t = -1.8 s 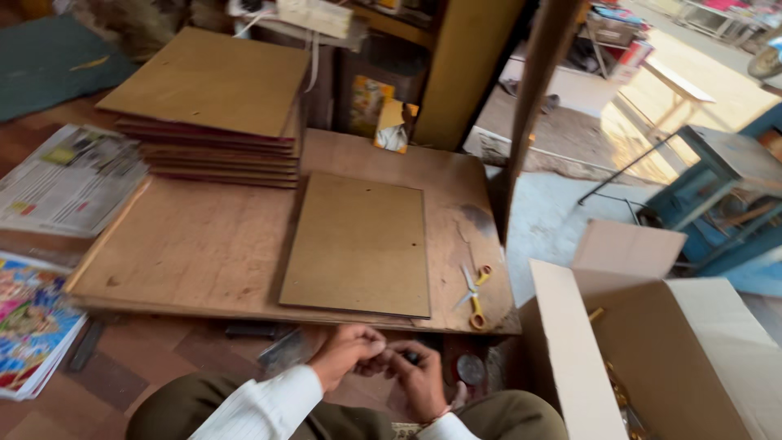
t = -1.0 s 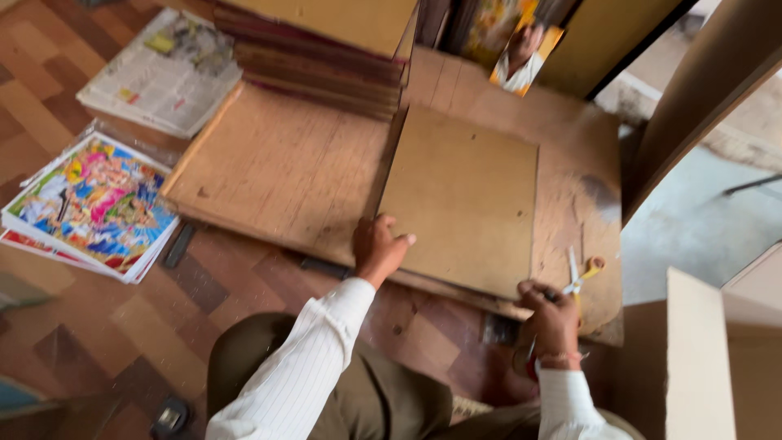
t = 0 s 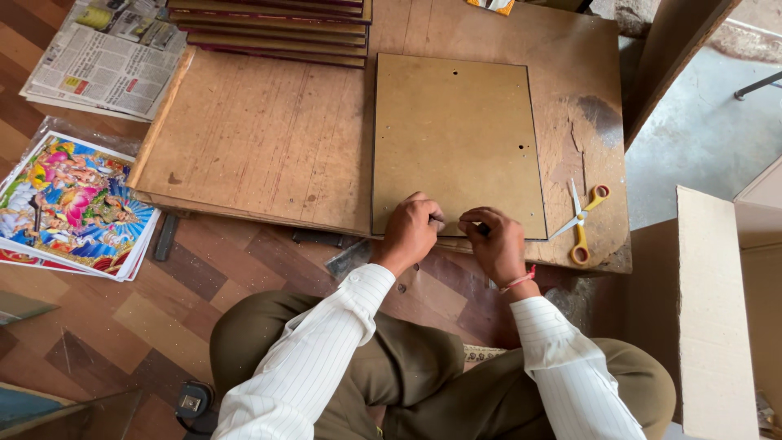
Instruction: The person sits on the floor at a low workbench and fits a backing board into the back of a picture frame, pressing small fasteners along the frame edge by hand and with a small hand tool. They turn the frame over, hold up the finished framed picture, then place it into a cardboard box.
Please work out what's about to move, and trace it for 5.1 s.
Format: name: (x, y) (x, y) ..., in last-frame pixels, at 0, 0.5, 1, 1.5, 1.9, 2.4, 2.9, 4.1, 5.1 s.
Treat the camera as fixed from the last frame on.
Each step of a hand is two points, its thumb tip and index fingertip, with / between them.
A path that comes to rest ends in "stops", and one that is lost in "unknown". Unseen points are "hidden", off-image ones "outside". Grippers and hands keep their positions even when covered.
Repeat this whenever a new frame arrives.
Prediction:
small black-handled screwdriver: (481, 229) (472, 228) (464, 228) (513, 241) (499, 216) (487, 207) (480, 209) (477, 205) (477, 202)
left hand: (439, 220)/(439, 219) (434, 223)/(433, 221) (432, 223)/(430, 220) (441, 219)/(439, 218) (447, 223)/(444, 221) (465, 213)/(470, 207) (462, 215)/(469, 210) (462, 219)/(464, 214) (470, 220)/(471, 214)
right hand: (467, 222)/(466, 218) (465, 233)/(458, 227) (457, 227)/(455, 221) (523, 204)/(522, 193) (503, 204)/(514, 181) (490, 212)/(508, 181) (481, 211)/(494, 180) (478, 208)/(483, 188) (480, 207)/(480, 180)

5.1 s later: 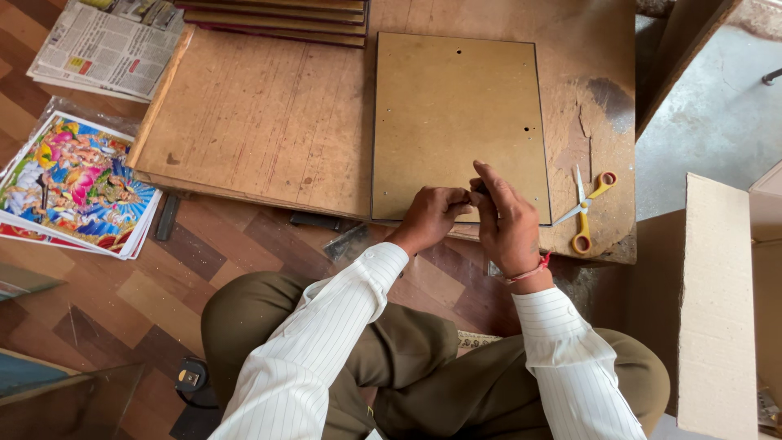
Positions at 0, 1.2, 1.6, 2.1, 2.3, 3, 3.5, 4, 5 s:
right hand: (480, 193)/(479, 165) (483, 187)/(491, 158) (485, 189)/(489, 164) (483, 192)/(495, 171) (479, 187)/(496, 177) (489, 189)/(495, 165) (478, 188)/(488, 172) (478, 186)/(495, 181) (486, 185)/(495, 176)

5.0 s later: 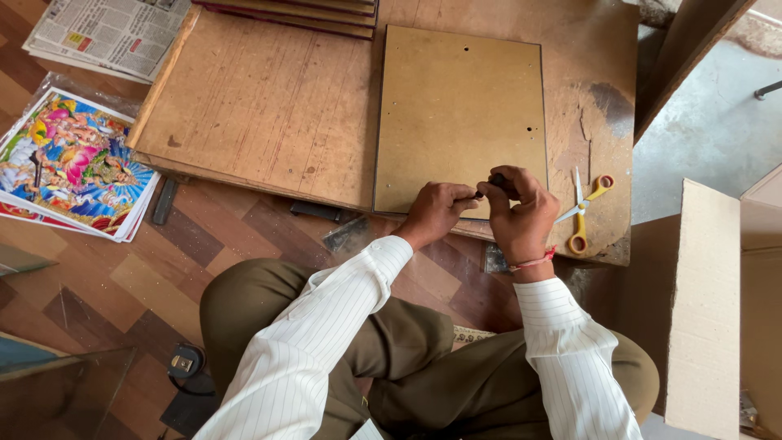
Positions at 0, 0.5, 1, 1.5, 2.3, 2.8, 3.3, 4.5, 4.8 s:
right hand: (486, 183)/(496, 173) (490, 181)/(492, 163) (483, 180)/(498, 177) (490, 180)/(493, 158) (492, 181)/(486, 155) (490, 181)/(482, 155) (485, 182)/(485, 163) (481, 185)/(493, 177) (489, 186)/(489, 174)

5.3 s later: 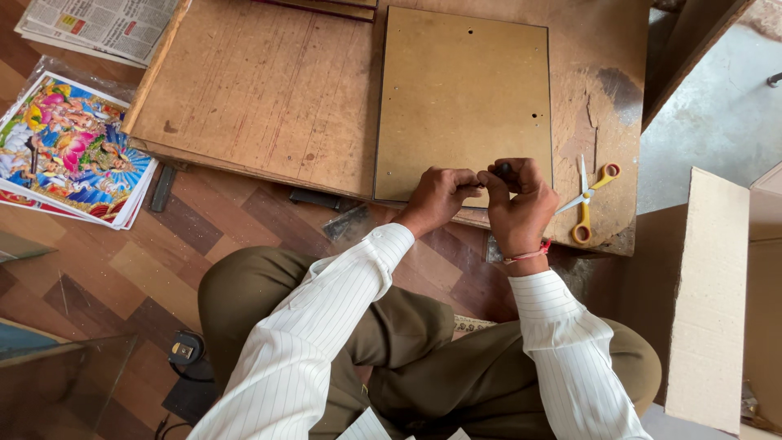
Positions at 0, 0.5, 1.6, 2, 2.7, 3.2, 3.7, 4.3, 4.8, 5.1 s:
picture frame with brown backing board: (466, 106) (466, 106) (466, 106) (466, 106) (465, 114) (514, 141) (487, 157) (449, 195) (442, 135) (457, 116)
small black-handled screwdriver: (496, 171) (488, 177) (496, 181) (434, 253) (441, 290) stops
left hand: (480, 190)/(480, 182) (482, 191)/(479, 185) (476, 190)/(480, 180) (456, 205)/(462, 197) (389, 152)/(376, 149) (447, 192)/(445, 192) (297, 107)/(335, 120) (337, 152)/(353, 163) (410, 182)/(407, 177) (415, 179)/(418, 181)
right hand: (488, 172)/(500, 164) (494, 174)/(496, 167) (497, 171)/(505, 167) (421, 268)/(424, 264) (468, 204)/(461, 204) (517, 181)/(519, 179) (581, 188)/(562, 177) (590, 179)/(542, 176) (487, 201)/(480, 208) (502, 198)/(509, 191)

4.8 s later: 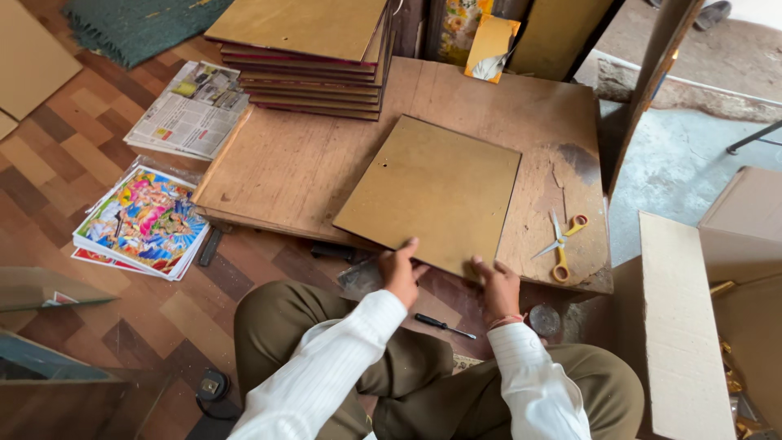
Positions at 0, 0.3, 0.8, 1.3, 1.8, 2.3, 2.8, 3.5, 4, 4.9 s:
picture frame with brown backing board: (434, 196) (446, 181) (448, 176) (441, 173) stops
left hand: (413, 239)/(411, 237) (418, 238)/(421, 240) (417, 232)/(422, 244) (338, 173)/(340, 171) (343, 185)/(346, 185) (334, 189)/(338, 190) (411, 260)/(413, 255) (435, 258)/(437, 257) (429, 240)/(429, 241) (427, 241)/(430, 242)
right hand: (483, 255)/(478, 263) (496, 252)/(503, 246) (506, 249)/(529, 250) (386, 311)/(384, 304) (371, 298)/(376, 289) (356, 292)/(358, 290) (416, 274)/(413, 280) (450, 282)/(444, 291) (418, 304)/(417, 308) (417, 306)/(419, 305)

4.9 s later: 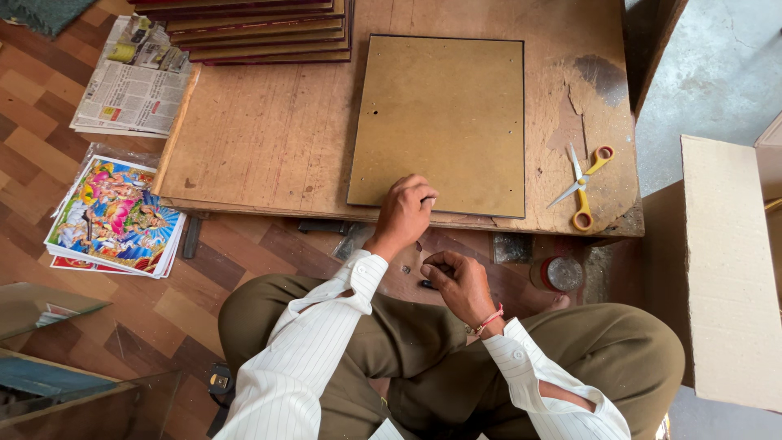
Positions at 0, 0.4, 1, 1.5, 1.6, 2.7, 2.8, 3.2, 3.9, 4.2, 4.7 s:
small black-handled screwdriver: (430, 285) (430, 285) (438, 285) (441, 260) (464, 231) (434, 153) (432, 152) (431, 155) stops
left hand: (429, 197)/(433, 197) (430, 196)/(432, 197) (434, 194)/(433, 194) (445, 188)/(443, 185) (449, 188)/(446, 187) (451, 183)/(453, 175) stops
right hand: (426, 269)/(428, 267) (424, 270)/(426, 267) (444, 286)/(451, 275) (460, 266)/(463, 257) (480, 236)/(486, 208) (459, 169)/(469, 125) (457, 169)/(465, 126) (456, 170)/(461, 130) (455, 169)/(462, 132) (457, 168)/(466, 139) (457, 165)/(463, 141)

